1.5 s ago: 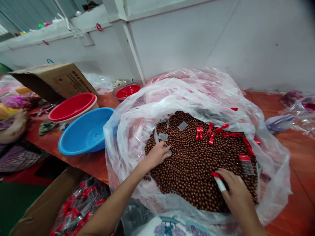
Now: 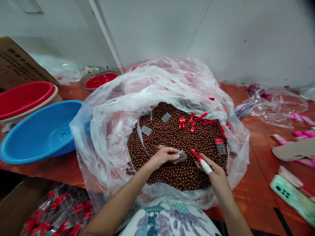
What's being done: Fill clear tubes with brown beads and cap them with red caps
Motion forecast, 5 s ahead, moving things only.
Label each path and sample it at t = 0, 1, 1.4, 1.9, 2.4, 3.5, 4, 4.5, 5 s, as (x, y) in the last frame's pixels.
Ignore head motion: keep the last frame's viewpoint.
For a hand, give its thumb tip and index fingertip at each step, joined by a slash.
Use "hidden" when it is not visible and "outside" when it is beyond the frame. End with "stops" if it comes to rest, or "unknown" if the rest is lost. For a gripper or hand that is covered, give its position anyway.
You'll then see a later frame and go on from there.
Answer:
clear plastic tube: (181, 157) (186, 160) (187, 161) (180, 169) (180, 168) (173, 162) (173, 163) (177, 168) (178, 167)
red hinged cap: (195, 155) (185, 147) (185, 150) (181, 159) (183, 159) (174, 152) (174, 153) (179, 158) (180, 158)
left hand: (181, 158)/(182, 154) (186, 163)/(186, 157) (185, 163)/(185, 157) (181, 151)/(189, 157) (180, 154)/(189, 159) (169, 146)/(183, 147) (170, 146)/(180, 144) (175, 151)/(186, 150) (178, 153)/(185, 150)
right hand: (202, 162)/(199, 154) (191, 156)/(190, 148) (183, 166)/(187, 149) (180, 175)/(178, 159) (181, 174)/(184, 153) (199, 166)/(188, 158) (196, 164)/(190, 158) (189, 162)/(182, 156) (179, 174)/(185, 151)

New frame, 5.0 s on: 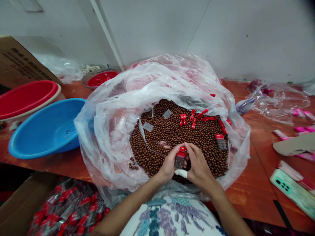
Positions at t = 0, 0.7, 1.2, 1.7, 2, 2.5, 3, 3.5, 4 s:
clear plastic tube: (180, 161) (179, 166) (179, 165) (180, 171) (182, 162) (197, 151) (212, 140) stops
red hinged cap: (182, 152) (180, 158) (181, 155) (181, 163) (185, 153) (210, 135) (215, 135) stops
clear plastic tube: (148, 127) (148, 127) (148, 127) (148, 127) (148, 127) (148, 130) (160, 137) (167, 140) (178, 144)
red hinged cap: (194, 123) (194, 123) (194, 123) (194, 123) (194, 123) (194, 123) (191, 127) (199, 138) (199, 146)
left hand: (179, 147)/(186, 145) (178, 152)/(187, 150) (176, 148)/(189, 158) (180, 156)/(188, 154) (175, 149)/(184, 151) (151, 130)/(153, 127) (161, 137)/(162, 134) (168, 140)/(169, 136) (177, 147)/(179, 141)
right hand: (180, 168)/(186, 145) (182, 171)/(180, 155) (180, 171)/(183, 152) (182, 177)/(182, 159) (187, 166)/(188, 151) (206, 142)/(203, 131) (192, 130)/(188, 126) (198, 148)/(203, 139) (196, 155)/(198, 147)

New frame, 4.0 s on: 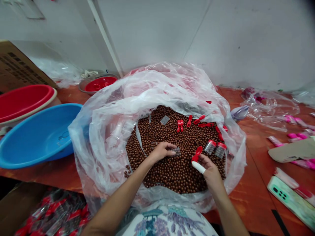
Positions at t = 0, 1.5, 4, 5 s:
clear plastic tube: (176, 151) (186, 163) (218, 144) (218, 144)
red hinged cap: (197, 154) (183, 153) (217, 139) (217, 139)
left hand: (175, 154)/(177, 148) (185, 161)/(184, 157) unknown
right hand: (194, 163)/(195, 154) (182, 168)/(187, 152) (174, 158)/(170, 147) (185, 132)/(181, 126)

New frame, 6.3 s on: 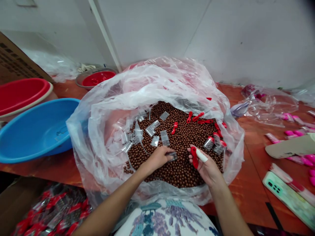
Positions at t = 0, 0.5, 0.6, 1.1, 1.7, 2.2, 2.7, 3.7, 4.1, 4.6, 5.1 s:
clear plastic tube: (172, 156) (182, 153) (184, 153) (186, 153) (183, 153) (183, 157) (181, 160) (180, 165) (180, 166) (183, 168) (183, 171)
red hinged cap: (194, 157) (199, 156) (198, 156) (202, 155) (199, 154) (200, 153) (186, 154) (184, 161) (184, 161) (186, 161) (186, 163)
left hand: (173, 158)/(176, 152) (184, 157)/(185, 150) (185, 157)/(186, 151) (187, 156)/(188, 149) (183, 159)/(185, 148) (183, 160)/(185, 151) (182, 163)/(185, 155) (182, 168)/(185, 161) (182, 169)/(184, 161) (185, 168)/(187, 161) (185, 170)/(187, 163)
right hand: (197, 152)/(193, 146) (199, 159)/(198, 150) (200, 158)/(198, 150) (201, 160)/(202, 150) (204, 157)/(202, 150) (199, 157)/(197, 148) (190, 163)/(186, 150) (190, 169)/(184, 156) (179, 174)/(184, 155) (180, 173)/(185, 156) (182, 176)/(184, 159)

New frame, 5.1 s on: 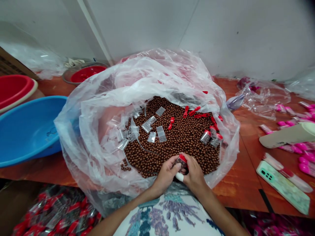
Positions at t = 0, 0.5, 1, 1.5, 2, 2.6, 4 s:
clear plastic tube: (181, 165) (177, 163) (177, 161) (175, 162) (173, 157) (180, 163) (206, 138)
red hinged cap: (183, 158) (180, 159) (183, 158) (182, 158) (179, 152) (183, 155) (209, 134)
left hand: (182, 165)/(184, 157) (180, 164)/(181, 154) (177, 159)/(180, 151) (175, 157)/(180, 152) (172, 152)/(177, 147) (179, 159)/(182, 151) (152, 139)/(164, 133)
right hand: (179, 170)/(181, 153) (184, 169)/(180, 154) (193, 156)/(187, 149) (189, 153)/(186, 148) (186, 162)/(186, 157) (177, 168)/(184, 149) (168, 141)/(166, 139)

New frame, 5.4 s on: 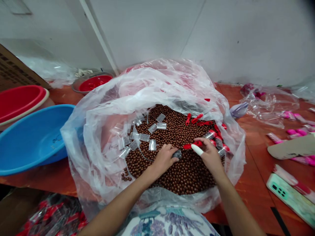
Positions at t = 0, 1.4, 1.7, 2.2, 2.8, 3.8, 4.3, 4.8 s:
clear plastic tube: (177, 155) (188, 160) (186, 162) (185, 162) (186, 168) (181, 168) (186, 171) (181, 171)
red hinged cap: hidden (203, 152) (191, 152) (185, 153) (184, 156) (182, 156) (183, 160) (181, 159)
left hand: (179, 160)/(180, 151) (193, 167)/(191, 155) (191, 170)/(190, 157) (191, 169)/(191, 156) (184, 160)/(190, 158) (181, 159)/(186, 158) (186, 167)/(190, 161) (185, 170)/(186, 157)

